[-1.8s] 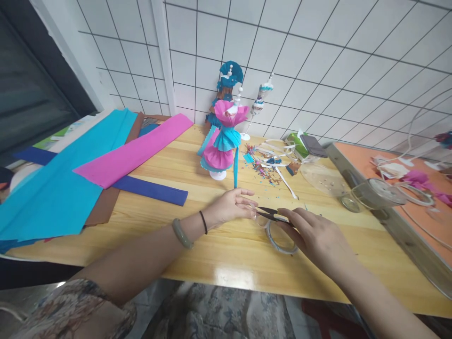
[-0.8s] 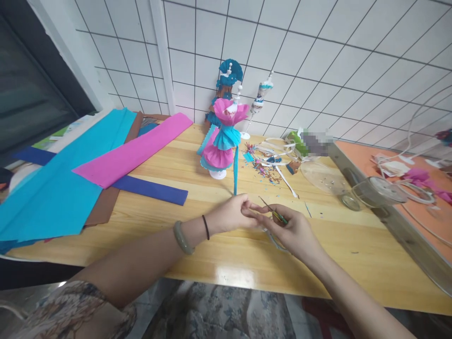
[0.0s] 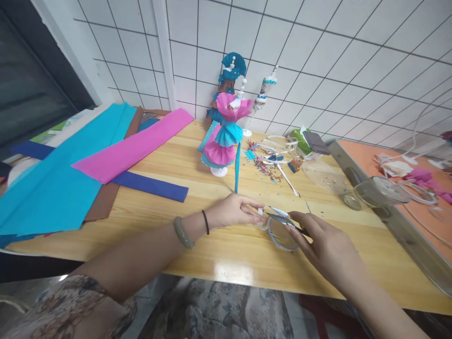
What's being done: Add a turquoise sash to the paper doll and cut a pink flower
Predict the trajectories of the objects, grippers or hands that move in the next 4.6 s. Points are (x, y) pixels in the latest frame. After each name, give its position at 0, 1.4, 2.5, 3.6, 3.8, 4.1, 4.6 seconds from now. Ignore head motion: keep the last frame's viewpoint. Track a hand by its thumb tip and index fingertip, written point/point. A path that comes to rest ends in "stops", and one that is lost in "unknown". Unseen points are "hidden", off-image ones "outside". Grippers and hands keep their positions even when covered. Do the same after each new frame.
thread snips with yellow-green handles: (286, 219) (277, 226) (281, 230) (334, 237) stops
right hand: (288, 227)/(289, 218) (279, 233)/(280, 222) (283, 238)/(285, 227) (278, 234)/(276, 224) (269, 238)/(263, 240) (276, 242)/(273, 238) (258, 255)/(250, 258)

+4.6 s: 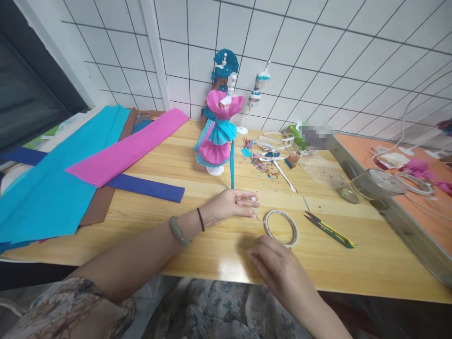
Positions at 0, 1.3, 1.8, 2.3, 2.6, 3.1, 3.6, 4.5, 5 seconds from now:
roll of thin white tape: (280, 228) (279, 227) (280, 226) (289, 211) (288, 213) (295, 208) stops
narrow turquoise paper sash strip: (232, 165) (232, 165) (232, 165) (232, 165) (232, 165) (232, 165) (231, 164) (219, 175) (222, 160)
left hand: (259, 217)/(260, 199) (256, 205)/(255, 193) (252, 200)/(252, 189) (260, 216)/(257, 201) (234, 166)/(232, 167) (232, 129)/(224, 119) (222, 134)/(223, 118) (226, 130)/(222, 124) (225, 126)/(224, 124)
right hand: (255, 253)/(248, 256) (283, 232)/(277, 234) (266, 232)/(275, 210) (281, 209)/(298, 189) (286, 202)/(298, 185) (253, 144)/(253, 139) (231, 136)/(237, 129) (233, 135)/(230, 134) (235, 131)/(235, 129)

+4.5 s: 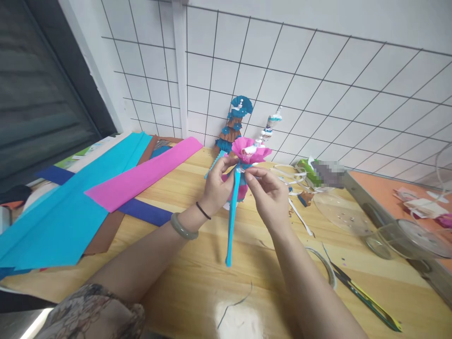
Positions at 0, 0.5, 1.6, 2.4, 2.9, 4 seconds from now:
doll in pink and turquoise paper dress: (244, 173) (244, 173) (243, 174) (243, 174) (244, 175) (246, 186)
narrow turquoise paper sash strip: (232, 217) (236, 200) (240, 208) (231, 197) (231, 198) (225, 204)
left hand: (241, 170)/(238, 163) (240, 166)/(240, 163) (240, 163)/(240, 163) (247, 166)/(238, 162) (247, 167)/(240, 164) (249, 173)/(243, 168)

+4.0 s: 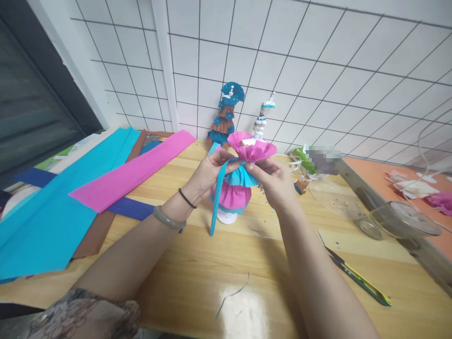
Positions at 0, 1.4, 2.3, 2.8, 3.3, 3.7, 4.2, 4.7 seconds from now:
narrow turquoise paper sash strip: (217, 198) (230, 201) (241, 197) (250, 194) (244, 200) (250, 202) (254, 206) (255, 201)
left hand: (241, 164)/(235, 159) (239, 164)/(245, 163) (241, 171)/(248, 167) (241, 170)/(248, 165) (243, 172)/(248, 167) (244, 166)/(249, 167) (246, 165)/(240, 154) (246, 167)/(246, 155)
right hand: (248, 166)/(245, 159) (250, 162)/(248, 159) (250, 162)/(246, 162) (251, 162)/(249, 172) (247, 164)/(247, 169) (248, 166)/(244, 167) (246, 170)/(239, 162) (250, 170)/(247, 167)

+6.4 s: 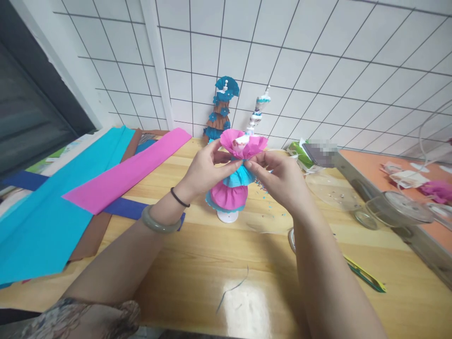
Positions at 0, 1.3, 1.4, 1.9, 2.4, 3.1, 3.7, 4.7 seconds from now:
thread snips with yellow-green handles: (362, 273) (362, 273) (362, 273) (362, 273) (370, 278) hidden hidden hidden
doll in pink and turquoise paper dress: (235, 175) (229, 172) (228, 172) (223, 178) (230, 208) (229, 218) (230, 222) (247, 221)
narrow turquoise paper sash strip: (251, 170) (252, 170) (252, 168) (248, 180) (269, 209) (271, 212) (273, 219) (278, 218)
right hand: (248, 164)/(250, 173) (245, 169)/(242, 170) (246, 168)/(243, 168) (316, 220)/(317, 213) (360, 274)/(350, 265) (287, 235)/(270, 230) (292, 240)/(278, 231) (302, 253)/(288, 228)

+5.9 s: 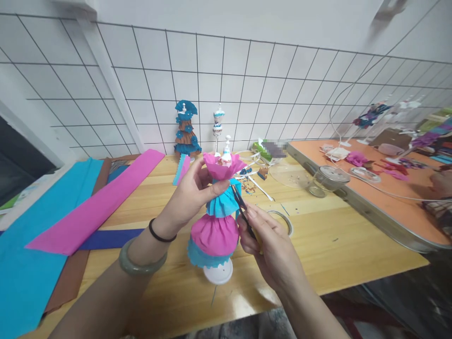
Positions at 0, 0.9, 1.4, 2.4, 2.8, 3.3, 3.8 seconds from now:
thread snips with yellow-green handles: (245, 214) (243, 207) (246, 204) (246, 202) (246, 201) (267, 199) (304, 211)
doll in pink and turquoise paper dress: (218, 214) (221, 215) (227, 217) (230, 217) (229, 217) (218, 206) (212, 205)
narrow turquoise paper sash strip: (238, 193) (240, 190) (243, 189) (244, 189) (243, 188) (252, 226) (252, 226)
left hand: (230, 184)/(223, 161) (231, 185)/(227, 163) (231, 185)/(226, 166) (234, 185)/(228, 169) (233, 185)/(229, 167) (223, 178)/(215, 157) (219, 183)/(205, 152)
right hand: (247, 209)/(237, 205) (245, 211)/(239, 198) (245, 212)/(241, 195) (248, 212)/(243, 196) (249, 210)/(246, 194) (269, 205)/(264, 194) (300, 212)/(301, 207)

